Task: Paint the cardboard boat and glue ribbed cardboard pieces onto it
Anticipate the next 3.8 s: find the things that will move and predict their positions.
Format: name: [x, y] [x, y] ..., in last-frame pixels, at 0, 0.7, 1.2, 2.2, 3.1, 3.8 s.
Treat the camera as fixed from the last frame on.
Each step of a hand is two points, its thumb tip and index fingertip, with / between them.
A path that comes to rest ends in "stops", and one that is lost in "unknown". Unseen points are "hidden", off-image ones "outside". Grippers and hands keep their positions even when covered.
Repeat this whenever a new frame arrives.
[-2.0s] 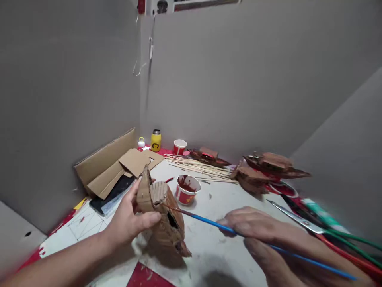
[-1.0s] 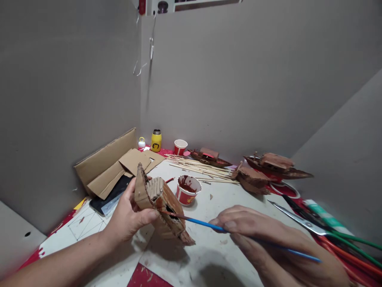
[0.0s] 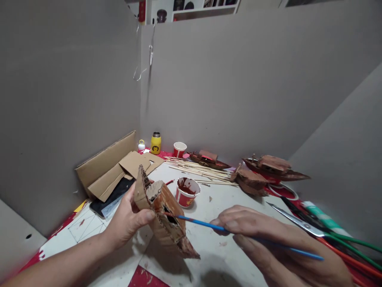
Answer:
blue paintbrush: [245, 234] [248, 242] [250, 248] hidden [209, 182] [241, 222]
left hand: [155, 210]/[151, 174] [158, 218]/[155, 182] [154, 208]/[149, 174] [152, 204]/[153, 177] [147, 195]/[151, 178] [153, 194]/[152, 175]

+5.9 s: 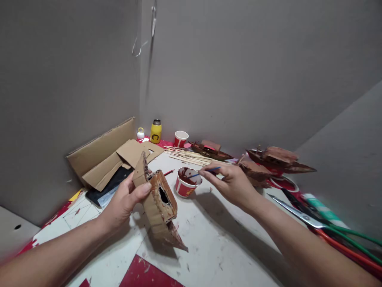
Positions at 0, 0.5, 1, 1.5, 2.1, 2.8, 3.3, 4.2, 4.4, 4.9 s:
blue paintbrush: [204, 172] [214, 169] [239, 166] [236, 198] [236, 214] [234, 221] [231, 217] [243, 220] [250, 223] [255, 222]
left hand: [148, 182]/[152, 169] [148, 182]/[151, 167] [148, 180]/[151, 166] [147, 180]/[152, 170] [146, 183]/[153, 174] [149, 184]/[154, 171] [151, 187]/[155, 169] [146, 184]/[153, 171] [143, 182]/[149, 165] [143, 182]/[145, 163]
right hand: [200, 171]/[199, 177] [214, 169]/[213, 174] [243, 163]/[240, 162] [246, 197]/[238, 192] [236, 217]/[228, 211] [235, 222]/[228, 216] [237, 219]/[226, 215] [250, 222]/[244, 217] [258, 225]/[250, 218] [260, 223]/[253, 218]

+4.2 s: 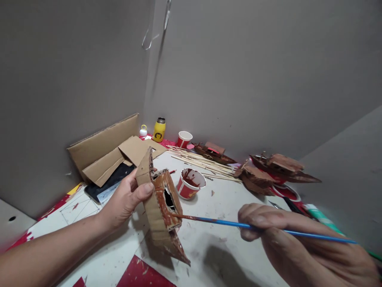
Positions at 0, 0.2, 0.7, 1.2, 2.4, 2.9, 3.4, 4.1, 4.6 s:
brown cardboard boat: [161, 207] [160, 203] [159, 201] [162, 207] [160, 201] [159, 199] [159, 201] [157, 200] [157, 200]
blue paintbrush: [260, 228] [268, 232] [274, 231] [250, 203] [242, 222] [224, 221] [243, 226] [265, 232] [259, 223]
left hand: [151, 182]/[158, 168] [148, 179]/[153, 163] [147, 179]/[150, 160] [156, 185]/[160, 164] [156, 186]/[155, 163] [153, 183]/[152, 159] [153, 183]/[155, 160] [150, 181]/[153, 158] [146, 175]/[153, 164]
right hand: [267, 231]/[261, 225] [276, 235]/[269, 226] [279, 233]/[273, 226] [254, 202]/[250, 198] [235, 231]/[230, 219] [235, 233]/[229, 229] [241, 236]/[239, 226] [254, 234]/[253, 224] [251, 224]/[248, 218]

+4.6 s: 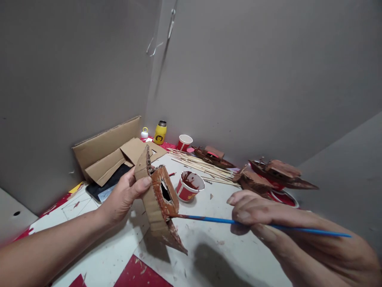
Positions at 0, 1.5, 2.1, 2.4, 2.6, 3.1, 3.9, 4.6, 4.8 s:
brown cardboard boat: [158, 201] [154, 201] [148, 215] [149, 217] [151, 219] [154, 224] [155, 177] [177, 201] [194, 207]
blue paintbrush: [257, 225] [297, 211] [218, 194] [215, 192] [217, 187] [219, 186] [235, 173] [246, 176] [264, 174]
left hand: [149, 176]/[156, 165] [143, 166]/[153, 165] [145, 174]/[164, 187] [148, 176]/[168, 188] [149, 179]/[169, 190] [150, 186]/[167, 195] [133, 160]/[139, 151] [150, 230]/[138, 169] [178, 261]/[159, 178]
right hand: [249, 226]/[246, 219] [297, 202]/[291, 204] [234, 185]/[227, 186] [232, 182]/[224, 186] [233, 180]/[228, 183] [239, 182]/[228, 184] [235, 201]/[229, 162] [253, 254]/[231, 162] [291, 264]/[246, 159]

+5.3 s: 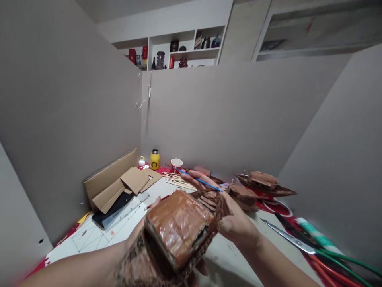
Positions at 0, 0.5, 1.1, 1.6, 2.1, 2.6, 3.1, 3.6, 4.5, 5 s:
brown cardboard boat: [174, 233] [172, 239] [148, 217] [154, 223] [154, 221] [146, 219] [147, 219] [148, 215] [149, 216] [152, 219]
blue paintbrush: [197, 179] [186, 186] [224, 200] [196, 232] [197, 232] [209, 187] [188, 195] [198, 187] [198, 186] [203, 204]
right hand: [226, 223]/[193, 172] [212, 226]/[181, 180] [235, 197]/[222, 192] [189, 236]/[184, 228] [195, 237]/[187, 226] [203, 186]/[202, 189] [185, 195]/[183, 199] [196, 186]/[198, 193] [197, 184]/[199, 188] [203, 201]/[202, 200]

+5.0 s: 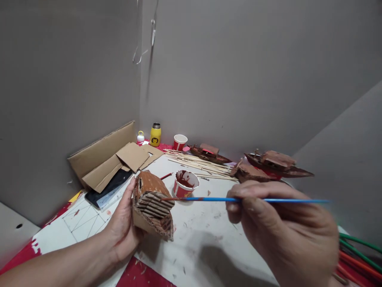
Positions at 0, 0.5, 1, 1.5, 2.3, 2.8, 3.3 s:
brown cardboard boat: [152, 204] [155, 208] [155, 210] [151, 213] [158, 216] [159, 219] [157, 217]
blue paintbrush: [245, 200] [224, 201] [236, 215] [251, 232] [246, 249] [255, 252] [254, 250]
left hand: [139, 180]/[155, 184] [140, 180]/[159, 185] [141, 182]/[163, 189] [137, 181]/[160, 188] [141, 184]/[163, 201] [144, 184]/[169, 196] [142, 184]/[170, 196]
right hand: [243, 195]/[243, 194] [225, 200]/[225, 197] [225, 218]/[231, 212] [228, 227]/[234, 226] [235, 256]/[225, 253] [232, 251]/[231, 249] [231, 241]/[231, 244]

